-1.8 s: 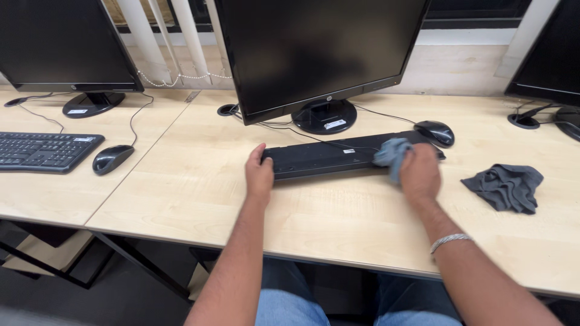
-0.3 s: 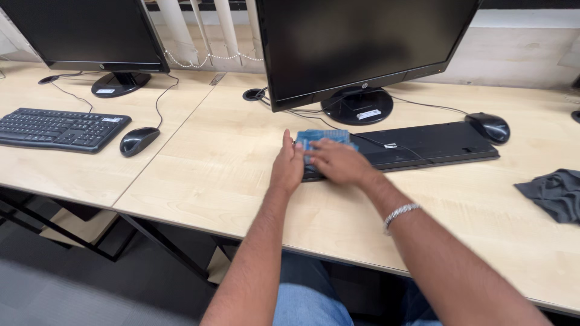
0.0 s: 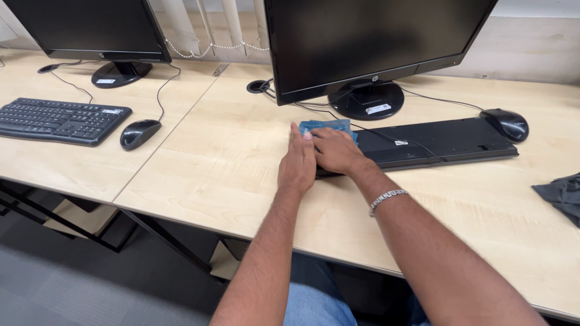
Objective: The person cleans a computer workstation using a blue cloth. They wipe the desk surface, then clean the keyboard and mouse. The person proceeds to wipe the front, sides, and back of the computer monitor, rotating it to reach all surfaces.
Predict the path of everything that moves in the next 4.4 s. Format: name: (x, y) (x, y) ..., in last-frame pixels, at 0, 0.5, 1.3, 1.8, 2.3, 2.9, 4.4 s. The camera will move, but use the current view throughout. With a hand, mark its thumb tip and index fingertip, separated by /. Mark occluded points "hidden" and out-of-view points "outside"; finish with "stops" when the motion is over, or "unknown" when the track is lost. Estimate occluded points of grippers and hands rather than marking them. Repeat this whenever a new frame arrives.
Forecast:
blue checked cloth: (328, 129) (336, 138) (401, 129) (389, 127) (422, 136) (501, 154) (383, 149)
black keyboard: (408, 147) (414, 146) (407, 154) (403, 157) (387, 163) (397, 161) (374, 181)
left hand: (308, 135)/(292, 124) (319, 144)/(303, 126) (389, 148)/(377, 122) (365, 153)/(350, 130) (376, 154)/(359, 135) (396, 156)/(373, 134) (367, 153)/(357, 157)
right hand: (308, 148)/(308, 137) (323, 169)/(323, 159) (418, 114)/(423, 110) (378, 142)/(372, 133) (409, 152)/(407, 140) (465, 163)/(484, 149) (387, 187)/(381, 174)

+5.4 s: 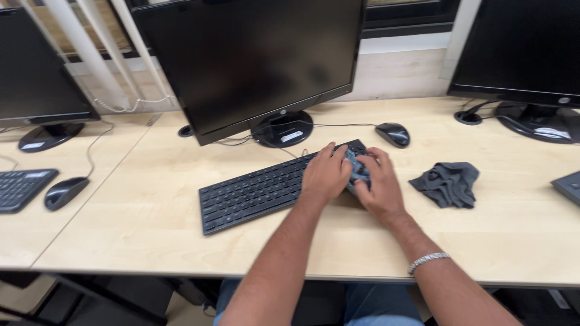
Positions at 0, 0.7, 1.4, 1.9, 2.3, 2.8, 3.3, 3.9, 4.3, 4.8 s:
blue checked cloth: (356, 167) (380, 191) (380, 191) (369, 193) (388, 161) (397, 159) (387, 132) (397, 124) (384, 110) (398, 90)
dark gray cloth: (447, 184) (420, 152) (382, 122) (431, 112) (427, 56) stops
left hand: (345, 161)/(342, 143) (405, 164)/(387, 139) (375, 132)/(372, 133) (381, 191)/(382, 181) (372, 125)/(370, 125) (379, 137)/(360, 130) (384, 99)/(386, 109) (392, 114)/(384, 113) (384, 92)/(376, 82) (388, 64)/(386, 73)
right hand: (359, 180)/(359, 159) (410, 157)/(429, 147) (382, 148)/(392, 124) (431, 149)/(457, 122) (380, 143)/(386, 131) (390, 140)/(398, 133) (410, 103)/(408, 106) (412, 97)/(408, 101) (402, 99)/(399, 103) (427, 65)/(423, 66)

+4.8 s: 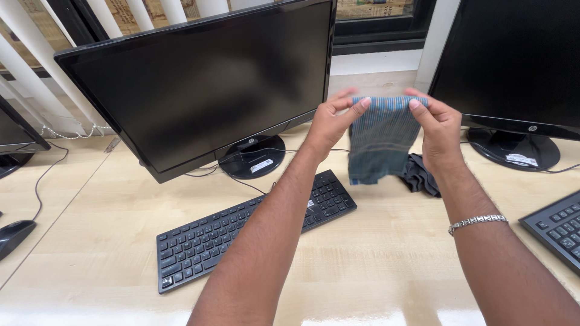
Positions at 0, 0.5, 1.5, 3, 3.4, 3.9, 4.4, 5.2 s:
blue checked cloth: (381, 136) (377, 136) (370, 177) (382, 176) (400, 161) (367, 159) (353, 158) (335, 164)
black wired mouse: hidden hidden hidden hidden (364, 163) (355, 160) (342, 164) (332, 155)
left hand: (369, 103)/(367, 109) (369, 118)/(351, 90) (348, 160)/(353, 149) (359, 155)/(369, 152) (351, 156)/(352, 148) (351, 158)/(355, 156) (329, 147)/(350, 152) (320, 143)/(343, 144)
right hand: (411, 105)/(407, 104) (387, 134)/(391, 119) (383, 166)/(390, 173) (397, 156)/(391, 160) (411, 152)/(417, 147) (359, 175)/(370, 146) (348, 161)/(347, 145) (327, 166)/(325, 145)

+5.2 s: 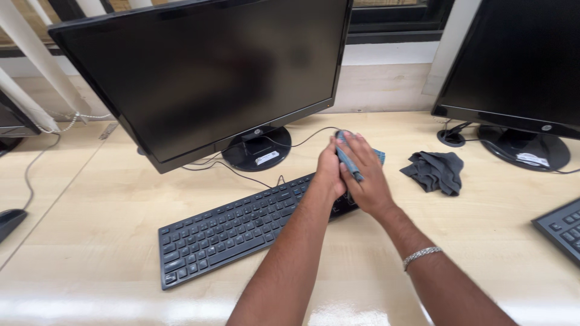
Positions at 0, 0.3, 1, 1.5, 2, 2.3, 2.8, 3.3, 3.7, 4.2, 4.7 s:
blue checked cloth: (349, 159) (364, 145) (362, 152) (377, 177) (394, 167) (380, 158) (310, 161) (296, 159) (295, 151) (311, 155) (300, 153)
black wired mouse: (343, 149) (343, 141) (346, 140) (362, 157) (394, 201) (382, 196) stops
black HP monitor: (217, 79) (217, 79) (217, 79) (217, 79) (217, 79) (217, 79) (217, 79) (213, 75) (220, 79) (250, 69) (254, 71)
left hand: (332, 137)/(355, 138) (325, 130)/(347, 137) (348, 126)/(340, 130) (360, 147)/(351, 144) (388, 178)/(376, 177) (362, 165)/(355, 166) (281, 158)/(274, 159) (279, 167)/(231, 151) (279, 167)/(236, 150) (273, 171)/(243, 138) (274, 172)/(254, 147)
right hand: (342, 162)/(340, 139) (359, 138)/(361, 137) (360, 132)/(342, 141) (368, 153)/(374, 163) (392, 172)/(393, 164) (379, 163)/(378, 150) (316, 169)/(304, 153) (282, 148)/(291, 144) (281, 141)/(290, 135) (294, 145)/(302, 136) (274, 163)/(283, 146)

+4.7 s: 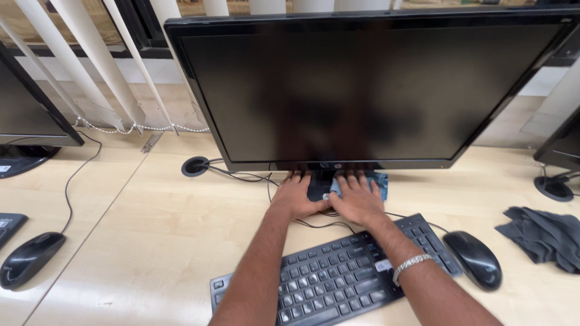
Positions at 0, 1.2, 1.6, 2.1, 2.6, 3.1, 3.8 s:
blue checked cloth: (364, 185) (341, 184) (319, 175) (312, 175) (327, 175) (332, 179) (348, 183)
black HP monitor: (355, 92) (350, 94) (344, 93) (342, 94) (339, 93) (346, 94) (345, 91)
left hand: (331, 205)/(306, 169) (319, 210)/(295, 162) (315, 209)/(293, 167) (311, 206)/(291, 171) (311, 206)/(291, 159) (317, 210)/(294, 170) (317, 206)/(293, 163)
right hand: (332, 194)/(341, 173) (320, 192)/(321, 179) (296, 177)/(299, 167) (299, 185)/(296, 168) (296, 177)/(297, 169) (321, 199)/(311, 179) (312, 177)/(321, 174)

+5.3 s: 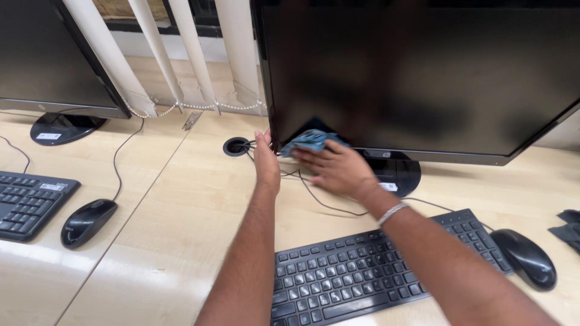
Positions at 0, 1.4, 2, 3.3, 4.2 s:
blue checked cloth: (310, 142) (381, 143) (442, 151) (479, 158) (516, 135)
black HP monitor: (412, 80) (408, 77) (397, 79) (378, 84) (384, 83)
left hand: (257, 133)/(273, 126) (333, 149)/(293, 137) (385, 153)/(334, 140) (452, 156)/(494, 125) (487, 123)/(552, 42)
right hand: (309, 180)/(297, 152) (382, 179)/(358, 157) (427, 179)/(415, 161) (494, 146)/(501, 133) (550, 102)/(528, 99)

